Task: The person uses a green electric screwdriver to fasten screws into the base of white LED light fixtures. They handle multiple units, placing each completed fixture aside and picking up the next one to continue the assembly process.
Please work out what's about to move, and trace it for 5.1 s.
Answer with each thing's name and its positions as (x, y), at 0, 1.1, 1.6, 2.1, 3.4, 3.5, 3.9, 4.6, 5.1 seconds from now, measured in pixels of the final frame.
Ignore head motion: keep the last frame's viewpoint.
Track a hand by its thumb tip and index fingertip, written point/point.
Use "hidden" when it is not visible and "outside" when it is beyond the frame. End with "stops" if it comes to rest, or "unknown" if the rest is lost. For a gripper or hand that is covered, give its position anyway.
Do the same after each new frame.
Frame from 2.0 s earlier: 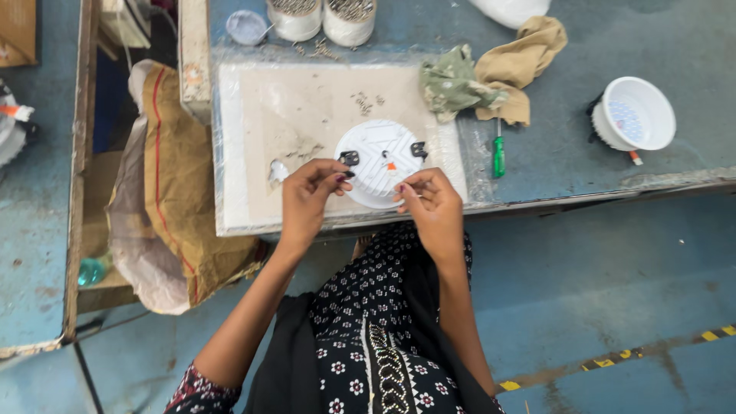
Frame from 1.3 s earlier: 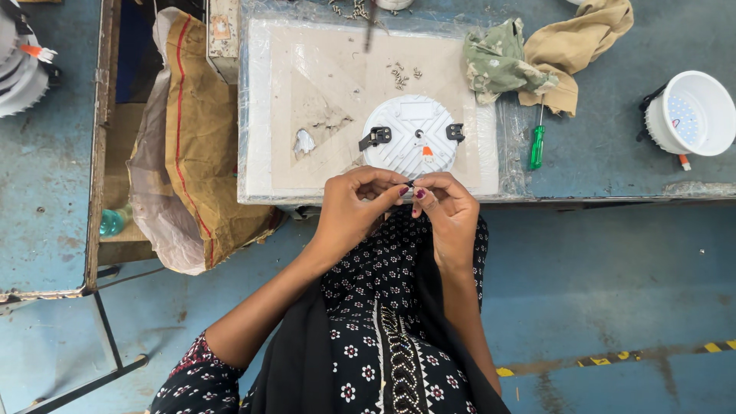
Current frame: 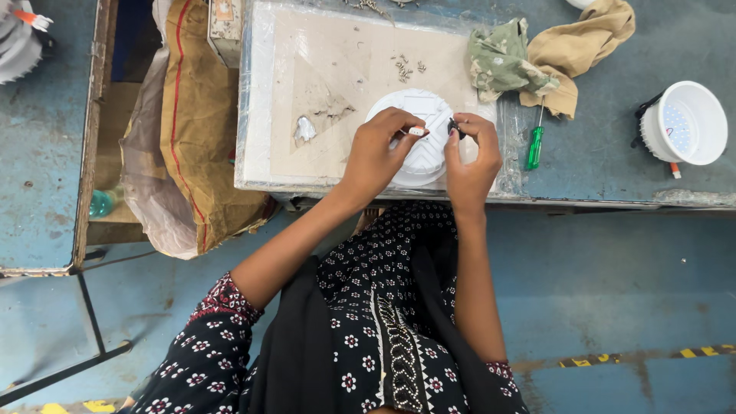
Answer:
green electric screwdriver: hidden hidden hidden hidden hidden outside (626, 35) (583, 48) (571, 48)
small black cable clamp: hidden (417, 130) (417, 128) (414, 136) (418, 150) (417, 151) (420, 144) stops
left hand: (416, 136)/(421, 123) (411, 171)/(415, 152) (406, 169)/(415, 154) (409, 146)/(403, 138) (410, 156)/(407, 150) (410, 155)/(408, 149) stops
right hand: (453, 135)/(460, 129) (430, 133)/(425, 122) (431, 138)/(421, 127) (428, 144)/(419, 139) unknown

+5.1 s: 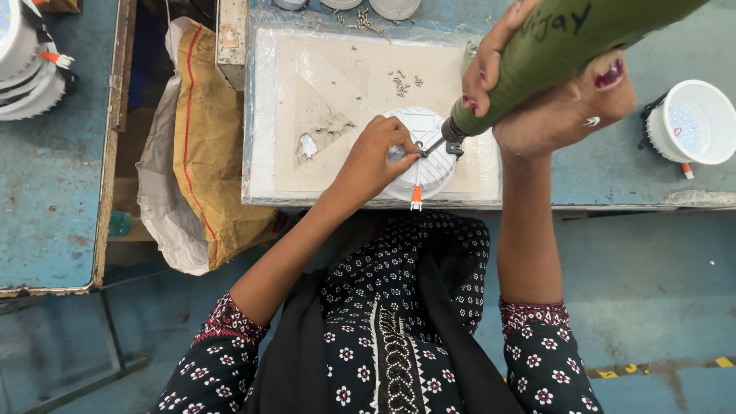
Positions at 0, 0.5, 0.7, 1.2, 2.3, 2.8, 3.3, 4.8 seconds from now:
white LED light fixture: (416, 152) (418, 153) (418, 152) (416, 151) (417, 157) (416, 157) (418, 154) outside
green electric screwdriver: (552, 52) (547, 46) (548, 46) (562, 57) (564, 52) (569, 61) (558, 79) hidden
left hand: (414, 160)/(411, 154) (413, 162)/(412, 152) (414, 161)/(412, 153) (413, 160)/(411, 153) (401, 128)/(411, 106) (401, 130)/(412, 108) (400, 127)/(410, 104) outside
right hand: (618, 97)/(513, 33) (634, 69)/(517, 31) (632, 76)/(519, 26) (616, 92)/(547, 33) (512, 55)/(515, 38) (530, 64)/(541, 40) (488, 72)/(503, 58) (480, 126)/(477, 128)

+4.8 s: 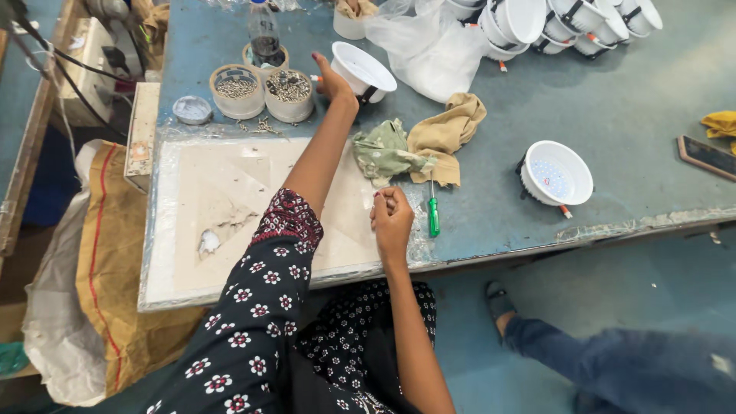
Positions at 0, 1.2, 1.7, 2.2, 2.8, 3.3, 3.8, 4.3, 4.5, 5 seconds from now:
white LED light fixture: (361, 72) (346, 106) (346, 106) hidden hidden hidden hidden hidden hidden hidden
white LED light fixture: hidden hidden outside (299, 271) (274, 282) (268, 278) (284, 273) stops
right hand: (377, 195)/(376, 197) (382, 211)/(381, 214) (352, 214)/(346, 212) (344, 245)/(340, 238) (323, 260)/(320, 237) (315, 273)/(316, 238) (330, 252)/(329, 236) (330, 265)/(331, 239) (328, 269)/(330, 238) (333, 250)/(333, 236)

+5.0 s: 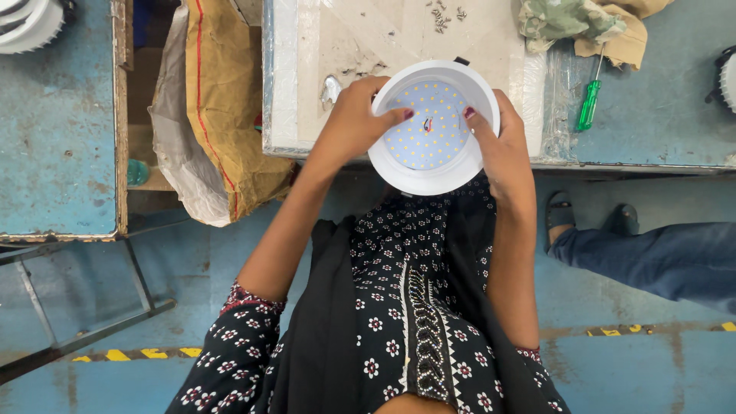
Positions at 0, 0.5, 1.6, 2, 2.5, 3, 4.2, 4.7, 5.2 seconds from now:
left hand: (409, 110)/(403, 91) (399, 103)/(399, 90) (408, 92)/(397, 89) (403, 109)/(399, 89) (397, 95)/(400, 82) (408, 92)/(402, 87) (412, 96)/(404, 90) (420, 92)/(398, 99) (427, 90)/(394, 96)
right hand: (464, 118)/(465, 101) (459, 134)/(465, 106) (444, 146)/(464, 107) (450, 138)/(461, 99) (449, 137)/(462, 99) (443, 146)/(460, 102) (455, 134)/(465, 109) (452, 141)/(464, 111) (449, 145)/(463, 110)

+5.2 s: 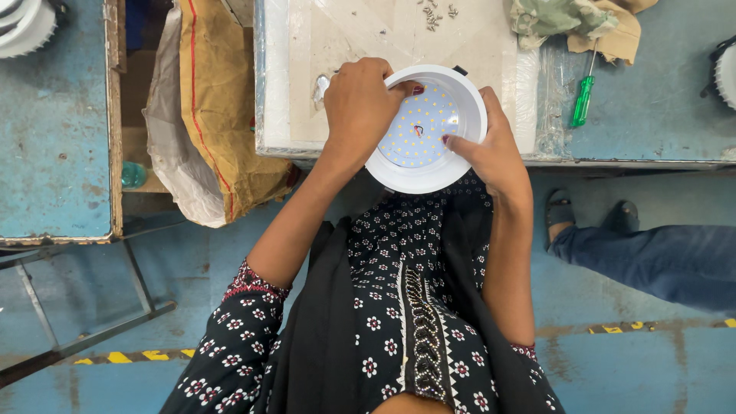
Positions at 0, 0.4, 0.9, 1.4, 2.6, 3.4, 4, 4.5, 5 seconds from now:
white LED light fixture: (423, 129) (422, 128) (422, 128) (427, 128) (436, 114) (428, 111) stops
green rag: (557, 18) (557, 18) (557, 18) (557, 18) (557, 18) outside outside outside outside
tan cloth: (619, 25) (619, 25) (619, 25) (619, 25) (619, 25) outside outside (577, 101) (577, 101)
left hand: (422, 88)/(389, 94) (422, 88)/(386, 94) (428, 88)/(389, 87) (391, 110)/(401, 86) (409, 83)/(402, 56) outside outside outside (448, 10)/(435, 10)
right hand: (445, 142)/(458, 108) (442, 144)/(457, 108) (439, 147)/(458, 109) (453, 127)/(460, 105) (586, 83)/(582, 70) outside outside outside outside

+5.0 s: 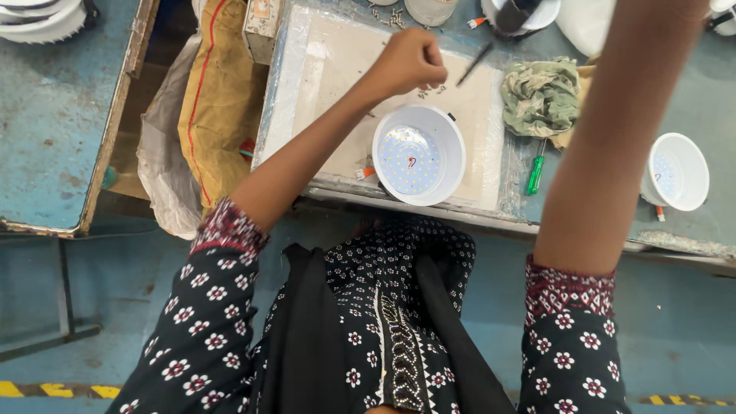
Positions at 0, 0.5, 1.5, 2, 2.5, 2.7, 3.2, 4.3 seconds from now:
white LED light fixture: (419, 155) (419, 155) (420, 153) (419, 150) (419, 142) (418, 139) (432, 133) (515, 155)
green electric screwdriver: (520, 12) (619, 61) (590, 92) (584, 85) (578, 79) (579, 78) (615, 72) (643, 64)
left hand: (442, 76)/(432, 74) (432, 149)/(428, 119) (420, 154)/(446, 131) (407, 168)/(422, 150) (407, 167)/(421, 147) (407, 167)/(421, 145) (413, 154)/(424, 143) (443, 54)/(436, 51)
right hand: outside (665, 20)/(667, 14) (676, 54)/(618, 72) (606, 62)/(588, 66) (600, 65)/(576, 66) (601, 63)/(586, 47) (597, 71)/(568, 70) (628, 50)/(618, 43)

